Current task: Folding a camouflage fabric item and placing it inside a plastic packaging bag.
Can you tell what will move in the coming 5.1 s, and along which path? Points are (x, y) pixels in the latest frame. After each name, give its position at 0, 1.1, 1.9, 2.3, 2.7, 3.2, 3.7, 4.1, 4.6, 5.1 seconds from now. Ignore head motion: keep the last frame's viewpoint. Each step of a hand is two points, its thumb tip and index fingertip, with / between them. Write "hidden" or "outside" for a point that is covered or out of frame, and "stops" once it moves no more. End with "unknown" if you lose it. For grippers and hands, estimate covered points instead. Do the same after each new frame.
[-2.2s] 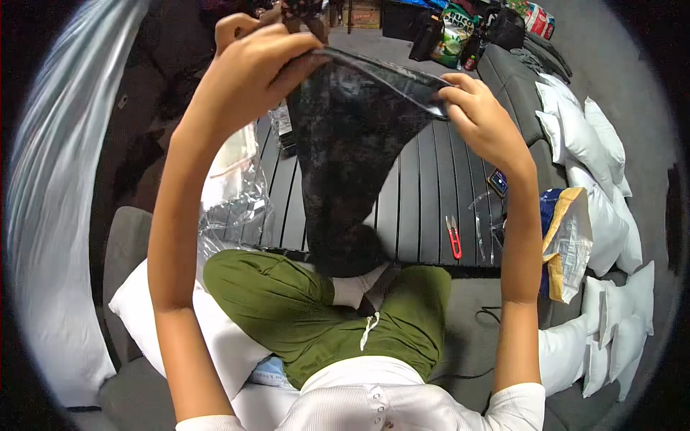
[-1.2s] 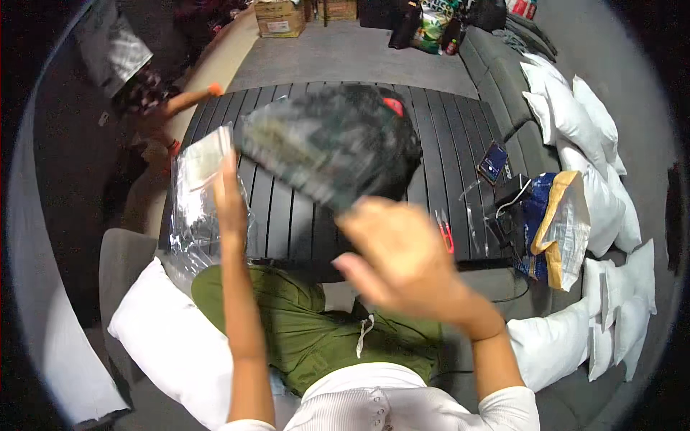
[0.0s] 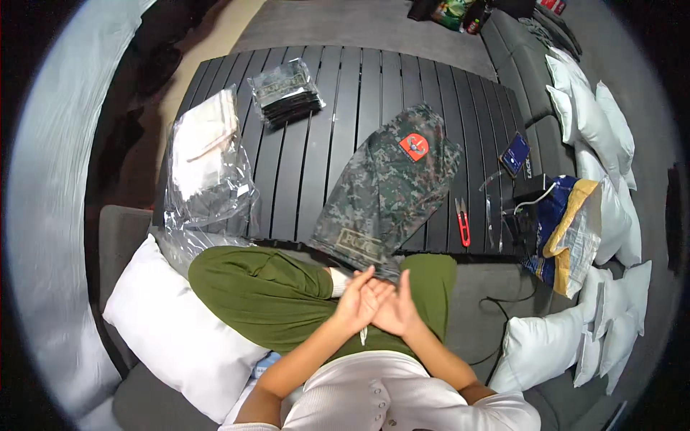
camouflage fabric sleeve with red emblem: (388, 192) (419, 238) (359, 224) (358, 219) (364, 218) (386, 221) (375, 223) (376, 231) (373, 229) (379, 226)
left hand: (368, 270)/(378, 271) (432, 166)/(428, 144) (263, 175)/(262, 171) (264, 169)/(271, 162) (275, 187)/(281, 181) (291, 187)/(296, 182) (235, 184)/(236, 177) (236, 196)/(236, 186) (222, 195)/(217, 180) (224, 192)/(222, 182)
right hand: (409, 269)/(358, 274) (450, 316)/(456, 280) (452, 180)/(449, 185) (453, 193)/(454, 198) (452, 196)/(451, 200) (481, 195)/(479, 197) (501, 189)/(496, 197) (512, 193)/(503, 188) (514, 204)/(507, 200) (519, 209)/(522, 207)

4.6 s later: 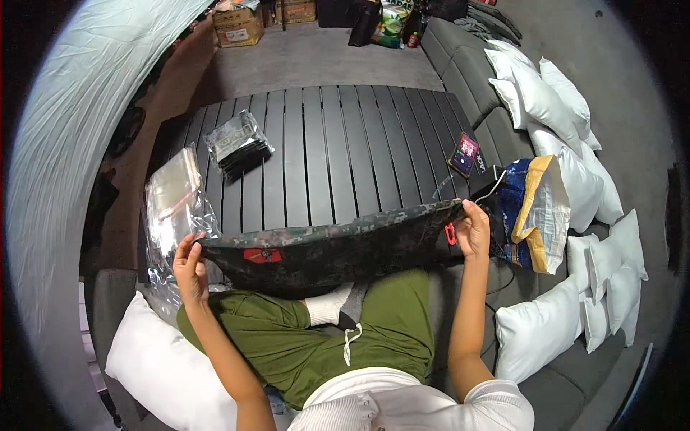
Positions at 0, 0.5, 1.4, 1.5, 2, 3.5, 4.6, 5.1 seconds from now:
camouflage fabric sleeve with red emblem: (332, 255) (336, 252) (333, 248) (331, 243) (343, 244) (333, 232) (338, 230) (337, 148)
left hand: (195, 246)/(189, 233) (197, 243)/(194, 234) (201, 235)/(194, 223) (197, 236)/(190, 222) (212, 253)/(211, 245) (198, 213)/(193, 195) (222, 201)/(224, 196) (214, 194)/(211, 189)
right hand: (466, 203)/(459, 201) (472, 207)/(474, 204) (477, 203)/(480, 205) (473, 202)/(477, 203) (480, 202)/(483, 203) (461, 177)/(463, 168) (445, 168)/(438, 159) (458, 162)/(454, 156)

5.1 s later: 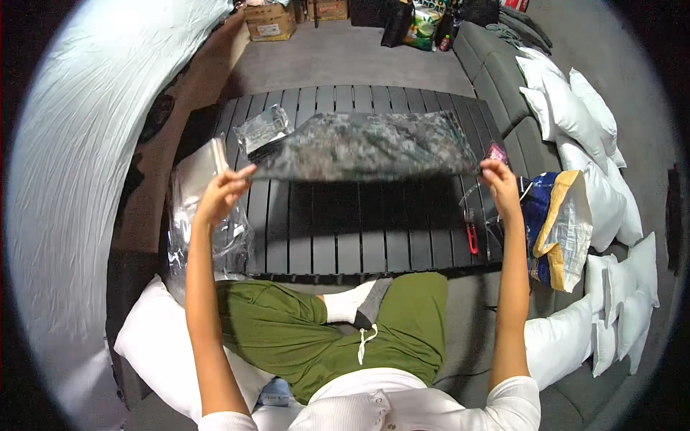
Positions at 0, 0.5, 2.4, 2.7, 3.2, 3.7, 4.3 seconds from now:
camouflage fabric sleeve with red emblem: (367, 148) (362, 221) (365, 225) (363, 197) (345, 157) (355, 215) (356, 206)
left hand: (241, 184)/(238, 179) (264, 260)/(265, 257) (275, 266)/(275, 262) (252, 184)/(253, 178) (227, 168)/(230, 154) (252, 231)/(250, 225) (260, 204)/(257, 202)
right hand: (486, 171)/(482, 164) (468, 243)/(467, 241) (474, 238)/(471, 233) (475, 184)/(473, 177) (492, 166)/(491, 156) (470, 240)/(470, 237) (448, 186)/(452, 174)

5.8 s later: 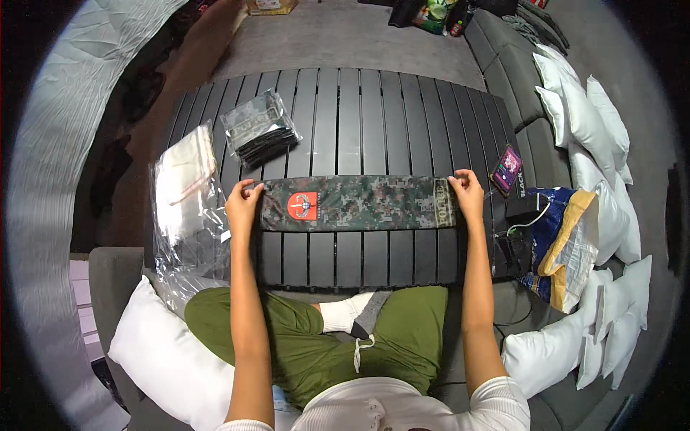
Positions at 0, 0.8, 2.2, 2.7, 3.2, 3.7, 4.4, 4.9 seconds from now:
left hand: (258, 186)/(248, 182) (209, 203)/(205, 188) (249, 245)/(249, 237) (246, 194)/(247, 188) (250, 176)/(250, 167) (258, 177)/(254, 170) (288, 194)/(281, 175) (268, 180)/(262, 178)
right hand: (452, 178)/(458, 174) (508, 205)/(514, 200) (475, 236)/(479, 233) (457, 188)/(454, 185) (458, 173)/(454, 168) (454, 175)/(452, 170) (418, 191)/(428, 170) unknown

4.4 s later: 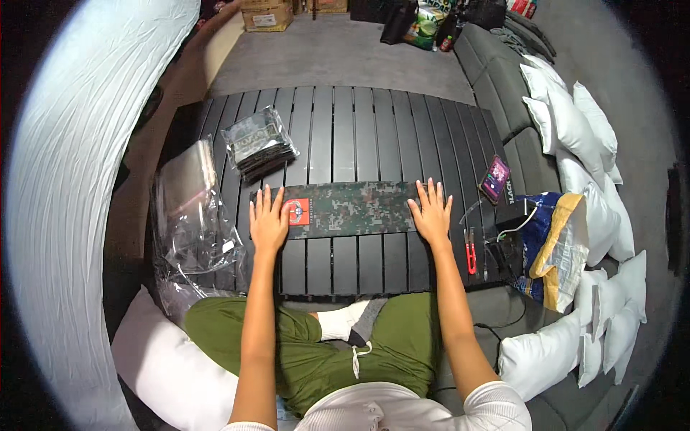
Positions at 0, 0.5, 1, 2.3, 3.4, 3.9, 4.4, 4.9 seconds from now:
camouflage fabric sleeve with red emblem: (348, 209) (344, 210) (348, 208) (355, 211) (324, 202) (383, 158) (349, 204) (349, 216)
left hand: (288, 206)/(281, 188) (268, 193)/(262, 191) (258, 193)/(254, 186) (405, 195)/(412, 199) (276, 198)/(299, 192) (327, 153)/(388, 151) (257, 206)/(280, 202) (259, 218)/(261, 222)

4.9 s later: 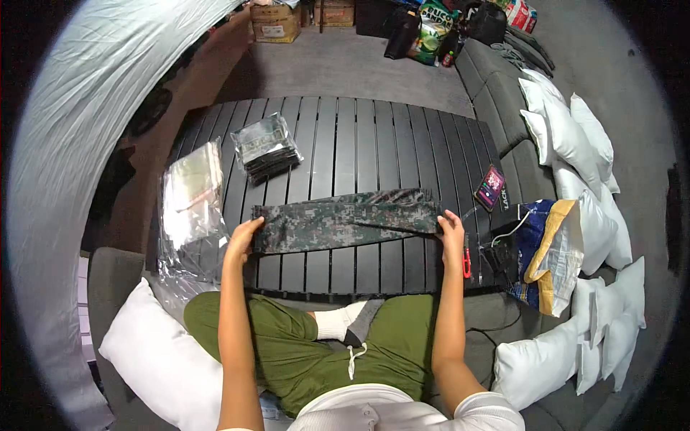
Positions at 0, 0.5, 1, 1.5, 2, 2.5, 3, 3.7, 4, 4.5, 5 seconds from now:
left hand: (260, 218)/(262, 223) (255, 210)/(246, 209) (253, 212)/(248, 213) (257, 215)/(253, 218) (256, 214)/(248, 218) (267, 217)/(259, 208) (266, 215)/(259, 202) (269, 214)/(261, 200) (264, 213)/(256, 201) (264, 214)/(257, 201) (310, 203)/(309, 200)
right hand: (439, 214)/(444, 210) (438, 189)/(441, 189) (435, 189)/(441, 190) (438, 188)/(441, 189) (436, 185)/(442, 192) (429, 189)/(432, 193) (428, 202)/(434, 205) (446, 225)/(451, 227) (437, 212)/(442, 217) (440, 219)/(445, 223) (440, 212)/(445, 208)

